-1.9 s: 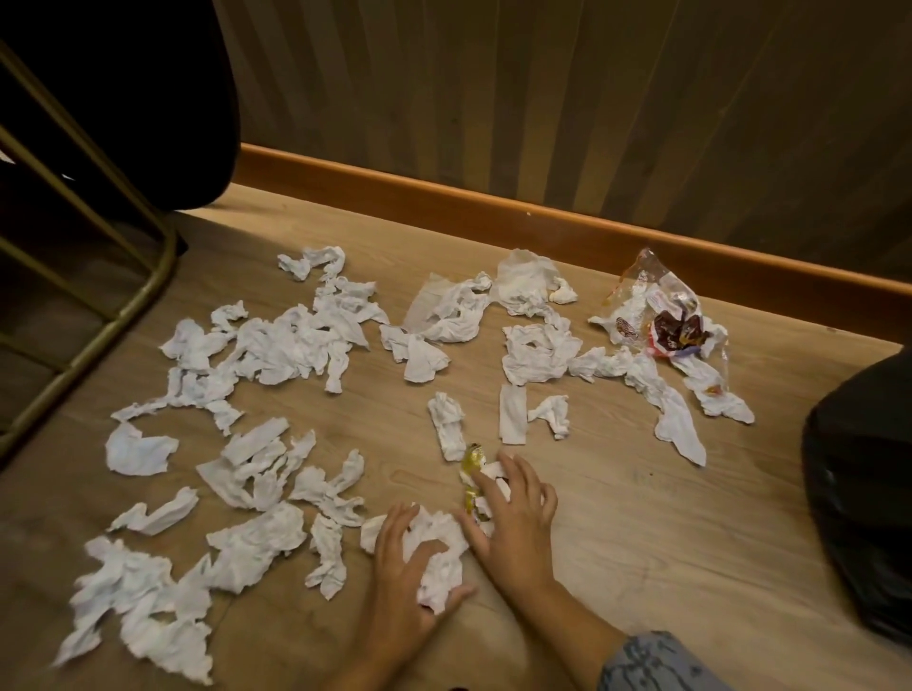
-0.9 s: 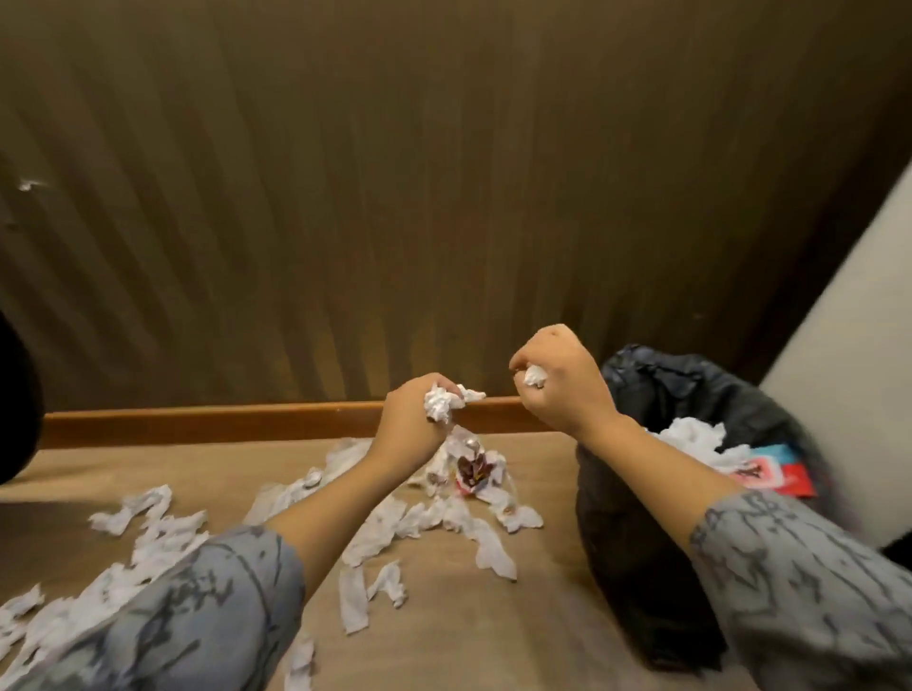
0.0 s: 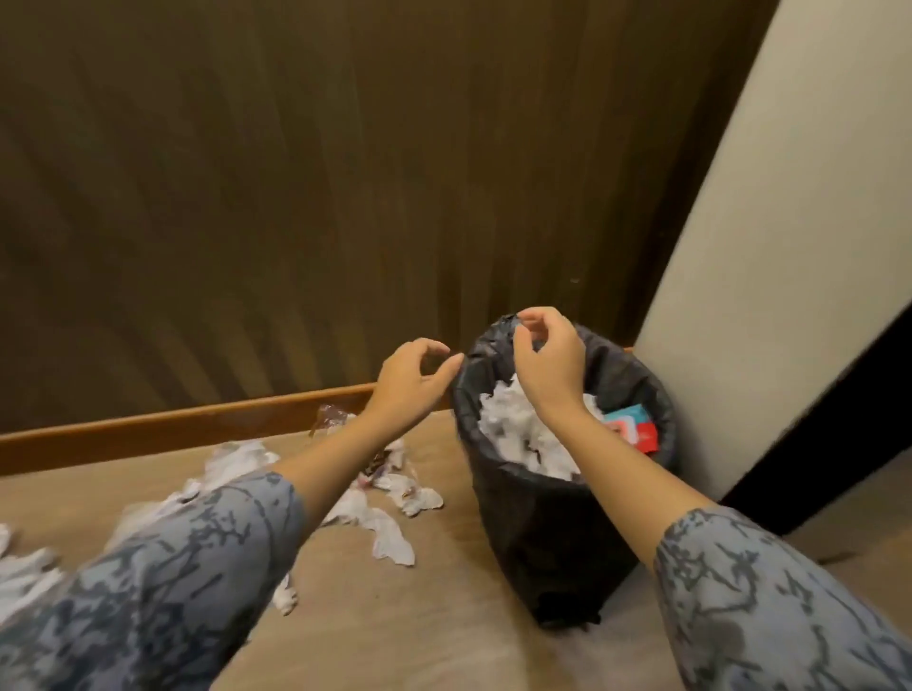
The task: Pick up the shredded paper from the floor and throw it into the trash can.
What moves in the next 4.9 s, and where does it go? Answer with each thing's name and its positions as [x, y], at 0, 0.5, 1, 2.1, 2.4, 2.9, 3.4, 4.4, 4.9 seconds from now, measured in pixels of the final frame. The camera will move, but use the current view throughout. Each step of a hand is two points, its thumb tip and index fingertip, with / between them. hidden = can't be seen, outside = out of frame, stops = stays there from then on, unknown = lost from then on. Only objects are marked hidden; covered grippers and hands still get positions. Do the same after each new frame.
folded white paper scrap: outside outside [202, 612] hidden hidden hidden hidden hidden hidden
flat white paper strip: [232, 616] [232, 616] [234, 615] [285, 599] [234, 621] [213, 501] [375, 346] hidden hidden
crumpled white paper piece: [256, 533] [256, 533] [256, 533] [308, 569] hidden hidden hidden hidden hidden
long white paper shred: [378, 527] [378, 527] [378, 527] [323, 533] [345, 605] [306, 460] [449, 330] hidden hidden
left hand: [460, 356]/[451, 356] [188, 605]/[182, 590] [204, 630]/[221, 595] [299, 589]/[285, 599] [231, 625]/[239, 604] [224, 487]/[220, 502] [408, 319]/[403, 374] [259, 503]/[259, 494] [298, 505]/[266, 471]
right hand: [522, 321]/[519, 315] [311, 524]/[309, 526] [291, 599]/[285, 597] [319, 534]/[300, 529] [317, 600]/[337, 598] [255, 460]/[264, 462] [438, 275]/[429, 332] [342, 441]/[343, 435] [320, 505]/[333, 435]

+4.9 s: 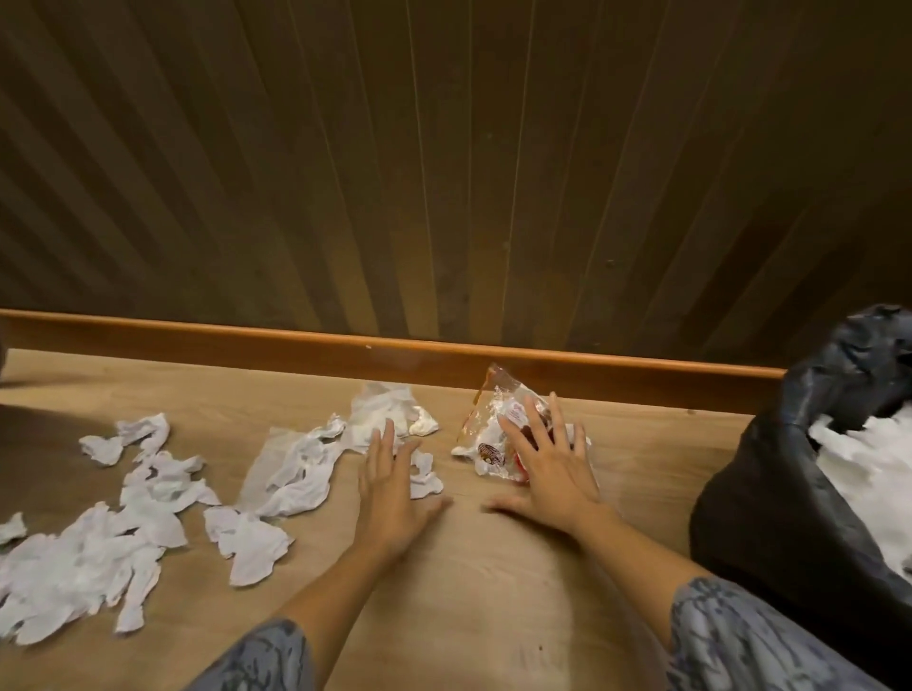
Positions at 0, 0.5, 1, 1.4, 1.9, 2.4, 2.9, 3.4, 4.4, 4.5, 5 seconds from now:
clear printed plastic wrapper: [506, 427] [479, 471] [566, 416] [578, 539] [547, 569] [773, 316] outside outside hidden hidden hidden
stained white paper shred: [598, 524] [598, 524] [545, 508] [586, 624] [640, 557] [739, 436] hidden hidden hidden hidden hidden
short crumpled paper shred: [423, 476] [416, 488] [412, 485] [422, 558] [427, 595] [561, 458] outside hidden hidden hidden hidden
twisted white paper scrap: [422, 422] [422, 422] [422, 422] [422, 422] [422, 422] [422, 422] [422, 422] [422, 422] [464, 443] [465, 441] hidden
crumpled white paper scrap: [248, 543] [248, 543] [248, 543] [248, 543] [248, 543] [248, 543] hidden hidden [241, 528] [252, 529] [238, 476]
left hand: [452, 489]/[419, 435] [444, 482]/[428, 488] [409, 476]/[418, 444] [414, 556]/[427, 519] [436, 582]/[432, 604] [577, 378]/[582, 425] outside outside [282, 538]/[268, 510] [278, 543]/[269, 516] [256, 451]/[250, 458]
right hand: [482, 501]/[504, 411] [476, 497]/[489, 481] [554, 429]/[550, 440] [582, 566]/[571, 528] [547, 588]/[564, 591] outside/[832, 400] outside outside [442, 467]/[456, 434] [446, 469]/[453, 437] [403, 401]/[386, 394]

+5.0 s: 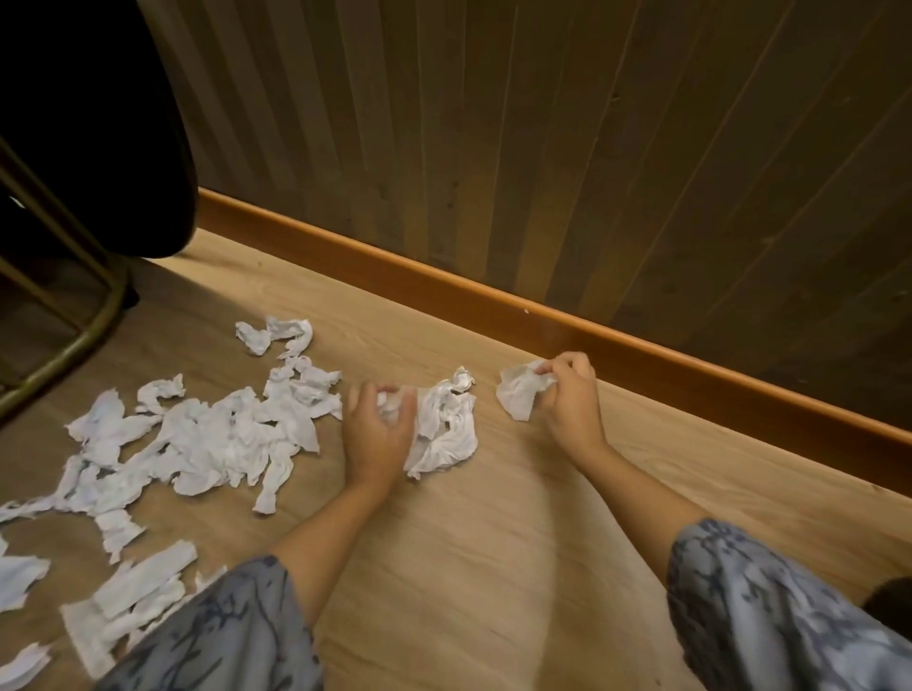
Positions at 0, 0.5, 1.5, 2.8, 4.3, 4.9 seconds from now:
thin white tissue piece: [522, 389] [510, 493] hidden hidden hidden hidden
large crumpled white tissue: [439, 425] [441, 480] hidden hidden hidden hidden
forked white paper shred: hidden [195, 646] outside hidden hidden hidden
left hand: [413, 387]/[400, 391] [460, 486]/[436, 488] outside outside [709, 457]/[659, 354] [23, 655]/[51, 559]
right hand: [554, 378]/[537, 365] [498, 503]/[507, 499] outside/[172, 685] unknown

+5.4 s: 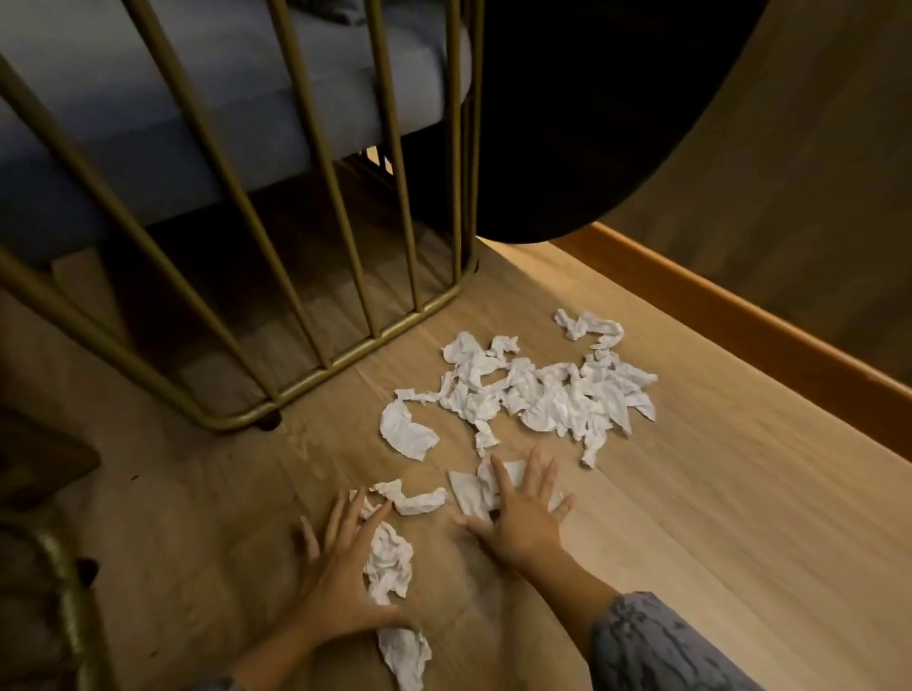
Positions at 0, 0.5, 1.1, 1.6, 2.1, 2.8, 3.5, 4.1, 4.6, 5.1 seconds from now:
folded white paper strips: [492, 489] [495, 503] [506, 488] [514, 475] [750, 519] outside hidden hidden hidden hidden
ragged white paper clump: [389, 570] [417, 531] hidden hidden hidden hidden hidden hidden hidden hidden
narrow white paper shred: [409, 499] [424, 484] hidden hidden hidden hidden hidden hidden hidden hidden
rounded white paper piece: [408, 430] [408, 430] [410, 428] [430, 449] [609, 354] outside hidden hidden hidden hidden
left hand: [422, 622]/[388, 497] [452, 557]/[429, 493] [434, 441]/[413, 433] [437, 452]/[436, 428] [649, 372]/[590, 375] outside unknown
right hand: [456, 516]/[492, 454] [483, 506]/[494, 507] [466, 425]/[457, 395] [505, 472]/[506, 469] [673, 392]/[681, 390] outside unknown

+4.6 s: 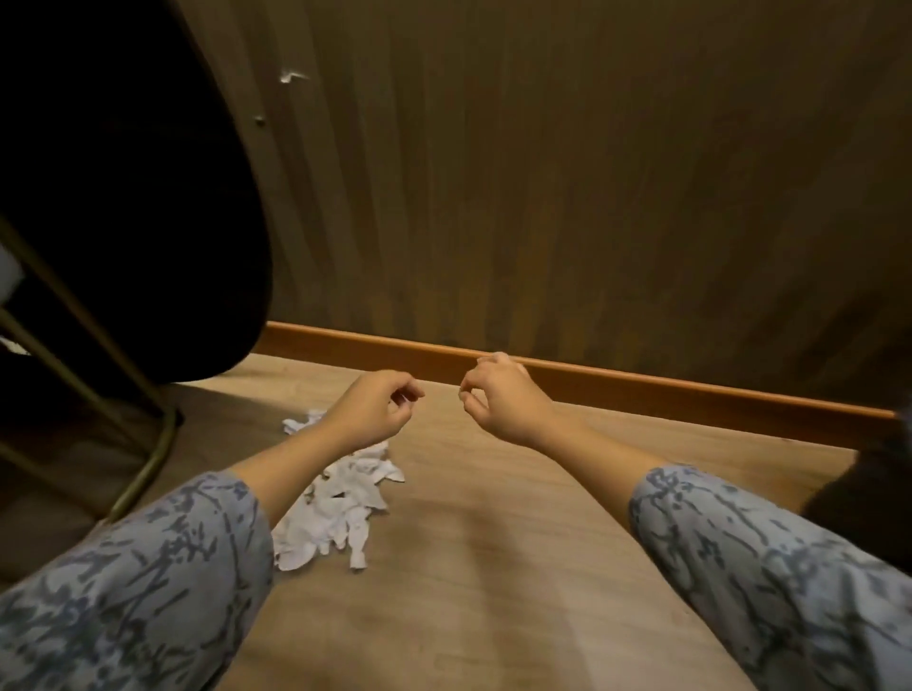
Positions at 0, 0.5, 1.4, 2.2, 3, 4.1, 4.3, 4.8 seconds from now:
large clump of shredded paper: [331, 509] [319, 514] [325, 497] [346, 558] [395, 450] outside outside hidden
straggly white paper shreds: hidden [197, 539] [245, 492] [276, 583] [339, 438] [880, 410] outside hidden
left hand: [413, 403]/[426, 397] [263, 503]/[246, 479] [210, 500]/[219, 478] [249, 577]/[257, 562] [336, 437]/[348, 423] [909, 350]/outside outside outside
right hand: [461, 389]/[457, 394] [310, 519]/[340, 462] [316, 516]/[326, 492] [321, 570]/[338, 567] [358, 457]/[383, 444] outside outside outside

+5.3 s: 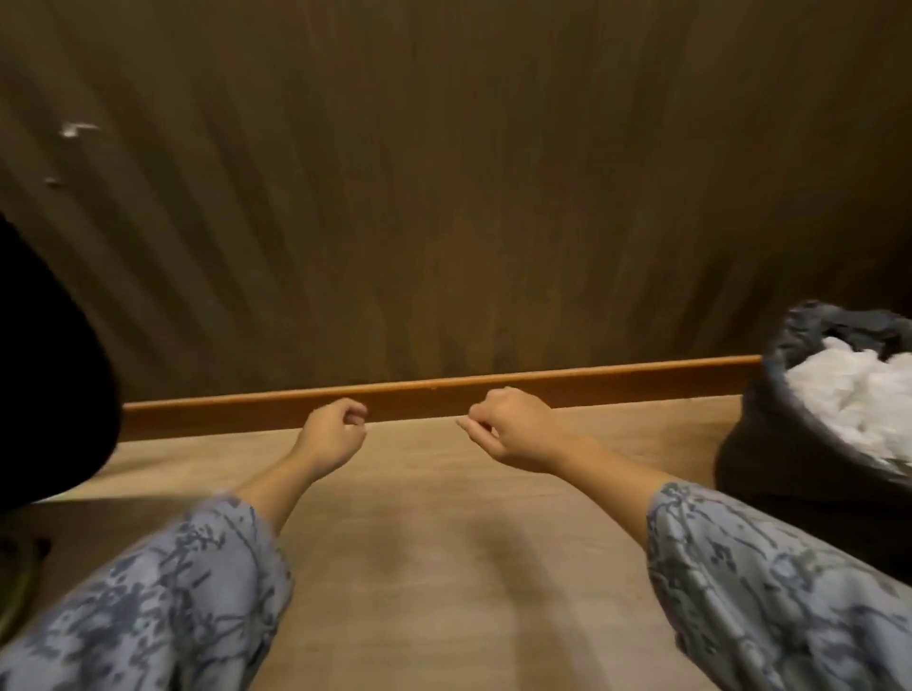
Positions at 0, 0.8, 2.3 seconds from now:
small bent paper scrap: hidden [211, 578] [899, 368]
curled white paper shred: hidden [201, 502] outside
left hand: [359, 427]/[364, 414] [236, 565]/[192, 551] [895, 389]/[903, 382]
right hand: [461, 419]/[483, 442] [217, 535]/[199, 515] outside

